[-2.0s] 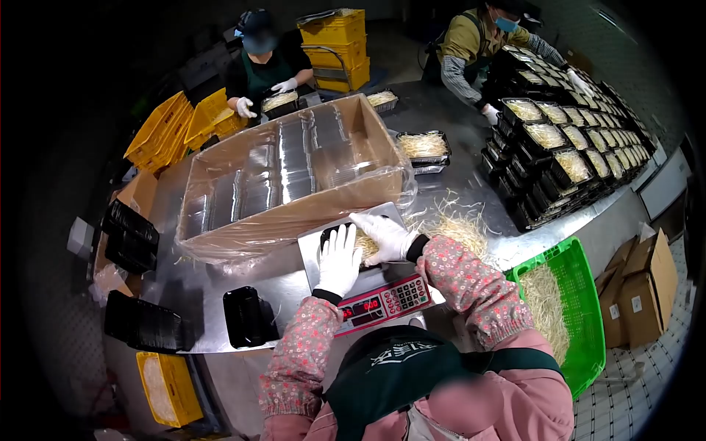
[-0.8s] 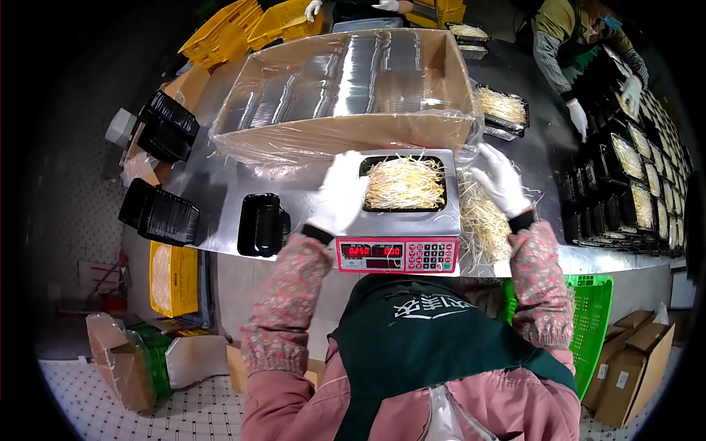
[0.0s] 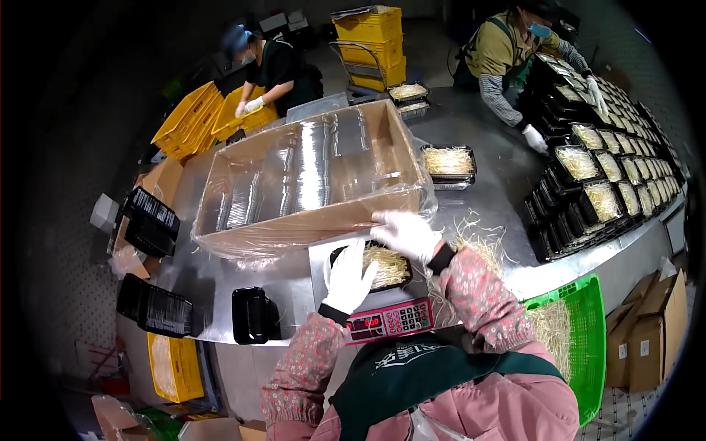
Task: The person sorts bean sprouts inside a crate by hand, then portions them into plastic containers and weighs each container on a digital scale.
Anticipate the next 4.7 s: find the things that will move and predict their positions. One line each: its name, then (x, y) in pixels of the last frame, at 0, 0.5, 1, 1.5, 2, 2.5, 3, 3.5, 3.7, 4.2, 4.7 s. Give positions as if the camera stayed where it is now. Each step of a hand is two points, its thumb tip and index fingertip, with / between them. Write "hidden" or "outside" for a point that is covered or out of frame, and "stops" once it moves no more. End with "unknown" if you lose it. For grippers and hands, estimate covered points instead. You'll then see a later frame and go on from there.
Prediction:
clear plastic lid: hidden hidden (375, 181) (371, 239) (372, 256) (368, 259) (372, 262) (368, 264) (371, 271) (373, 274) (371, 262)
left hand: (374, 266)/(360, 243) (389, 264)/(383, 245) (338, 247)/(319, 225) (318, 237)/(328, 222) (298, 239)/(307, 226) (291, 256)/(296, 247) (329, 271)/(322, 255) (342, 237)/(339, 236) (340, 252)/(342, 248) (336, 265)/(336, 262) (345, 286)/(341, 286)
right hand: (375, 230)/(379, 219) (387, 174)/(388, 176) (402, 177)/(396, 170) (380, 263)/(391, 230) (412, 269)/(419, 241) (402, 301)/(406, 261) (426, 246)/(427, 223) (393, 247)/(403, 249) (391, 250)/(394, 253) (394, 247)/(405, 251) (401, 272)/(412, 268)

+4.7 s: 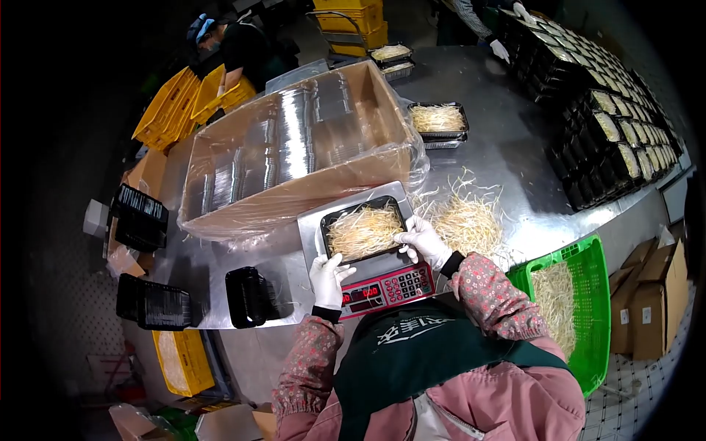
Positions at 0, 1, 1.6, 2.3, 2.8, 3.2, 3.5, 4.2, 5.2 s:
black tray filled with bean sprouts: (363, 229) (418, 196) (435, 107) stops
clear plastic lid: (363, 228) (418, 196) (435, 105) stops
empty black plastic tray: (246, 297) (246, 297) (246, 297) (246, 297) (234, 293) (403, 172) (483, 215) (471, 209) (471, 209)
left hand: (338, 256)/(334, 257) (355, 248)/(364, 248) (332, 223)/(309, 210) (333, 247)/(316, 235) (237, 297)/(238, 308) (402, 213)/(405, 202) (489, 261)/(503, 240) outside (583, 397)/(585, 396)
right hand: (397, 237)/(407, 232) (435, 168)/(438, 162) (451, 111)/(452, 118) (514, 213)/(511, 209) (457, 208)/(453, 209) (514, 282)/(510, 280) (538, 380)/(537, 377) (586, 402)/(588, 398) (546, 390)/(548, 387)

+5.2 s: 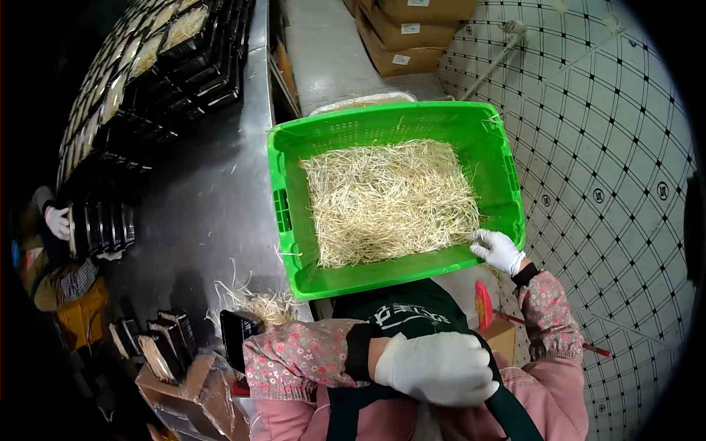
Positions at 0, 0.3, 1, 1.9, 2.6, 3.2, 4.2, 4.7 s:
left hand: (476, 395)/(480, 384) (369, 316)/(378, 310) (326, 317)/(329, 323) (333, 299)/(330, 301) (341, 297)/(336, 295) (335, 327)/(336, 335) (363, 247)/(353, 205) (369, 256)/(373, 210)
right hand: (473, 250)/(471, 239) (479, 276)/(477, 265) (487, 279)/(490, 291) (453, 272)/(452, 270) (475, 296)/(476, 304) (475, 316)/(476, 329) (428, 215)/(423, 185) (400, 244)/(377, 216)

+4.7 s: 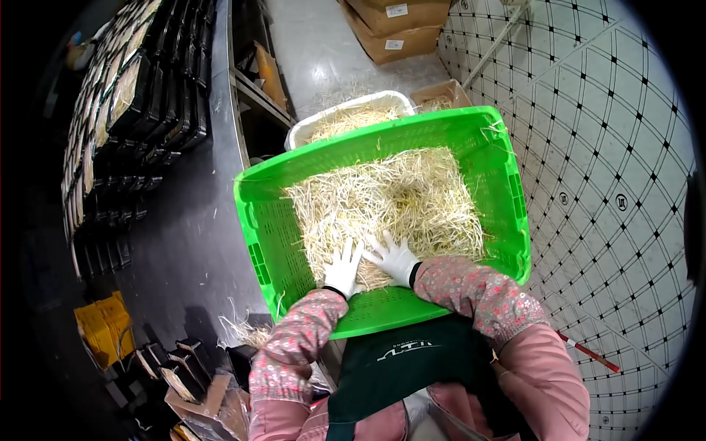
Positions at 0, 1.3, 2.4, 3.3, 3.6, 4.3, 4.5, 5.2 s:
left hand: (359, 289)/(360, 242) (330, 285)/(332, 274) (401, 181)/(407, 204) (380, 180)/(396, 190) (402, 182)/(422, 176) (367, 243)/(367, 242) (371, 214)/(373, 218) (344, 243)/(346, 238)
right hand: (391, 275)/(364, 249) (381, 207)/(376, 203) (415, 159)/(430, 162) (422, 202)/(418, 179) (450, 208)/(453, 164) (405, 168)/(423, 150) (378, 203)/(400, 189) (436, 197)/(434, 189)

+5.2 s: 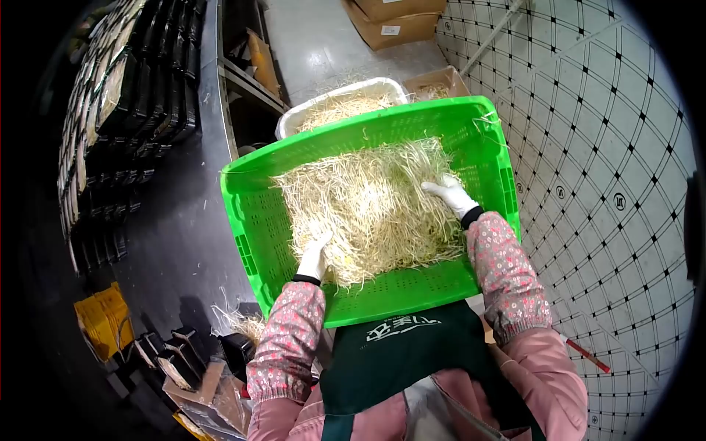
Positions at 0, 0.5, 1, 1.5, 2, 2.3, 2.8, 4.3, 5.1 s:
left hand: (330, 234)/(333, 228) (329, 224)/(330, 222) (342, 214)/(343, 209) (344, 214)/(345, 204) (329, 225)/(307, 201) (357, 266)/(337, 230) (353, 246)/(332, 210) (354, 234)/(344, 224) (366, 231)/(346, 191)
right hand: (424, 188)/(424, 180) (417, 184)/(427, 173) (380, 198)/(387, 169) (363, 201)/(369, 194) (361, 183)/(368, 149) (379, 257)/(363, 205) (388, 231)/(369, 182) (394, 206)/(378, 189) (394, 217)/(378, 178)

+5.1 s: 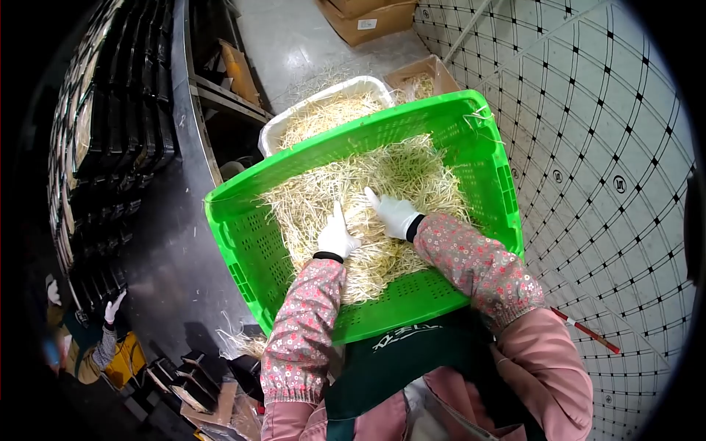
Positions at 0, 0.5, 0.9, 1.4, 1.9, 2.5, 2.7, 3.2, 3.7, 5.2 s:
empty black plastic tray: (247, 375) (247, 375) (247, 375) (247, 375) (247, 375) (247, 375) (247, 375) (247, 375) (247, 375) (253, 425)
handful of bean sprouts: hidden hidden hidden hidden (354, 198) (316, 110) hidden hidden hidden hidden
bundle of bean sprouts: hidden hidden hidden hidden hidden hidden (349, 269) (334, 274) (332, 260) (260, 397)
left hand: (361, 242)/(336, 202) (346, 252)/(336, 232) (348, 257)/(344, 235) (348, 259)/(341, 235) (347, 256)/(344, 233) (350, 254)/(331, 216) (319, 243)/(300, 227) (280, 292)/(283, 275) (236, 407)/(227, 406) outside
right hand: (389, 225)/(368, 186) (395, 188)/(396, 171) (400, 178)/(397, 149) (416, 180)/(416, 158) (365, 198)/(349, 186) (353, 119)/(328, 86) (325, 206)/(310, 181) (356, 288)/(331, 241) (346, 288)/(322, 230) (265, 406)/(248, 407)

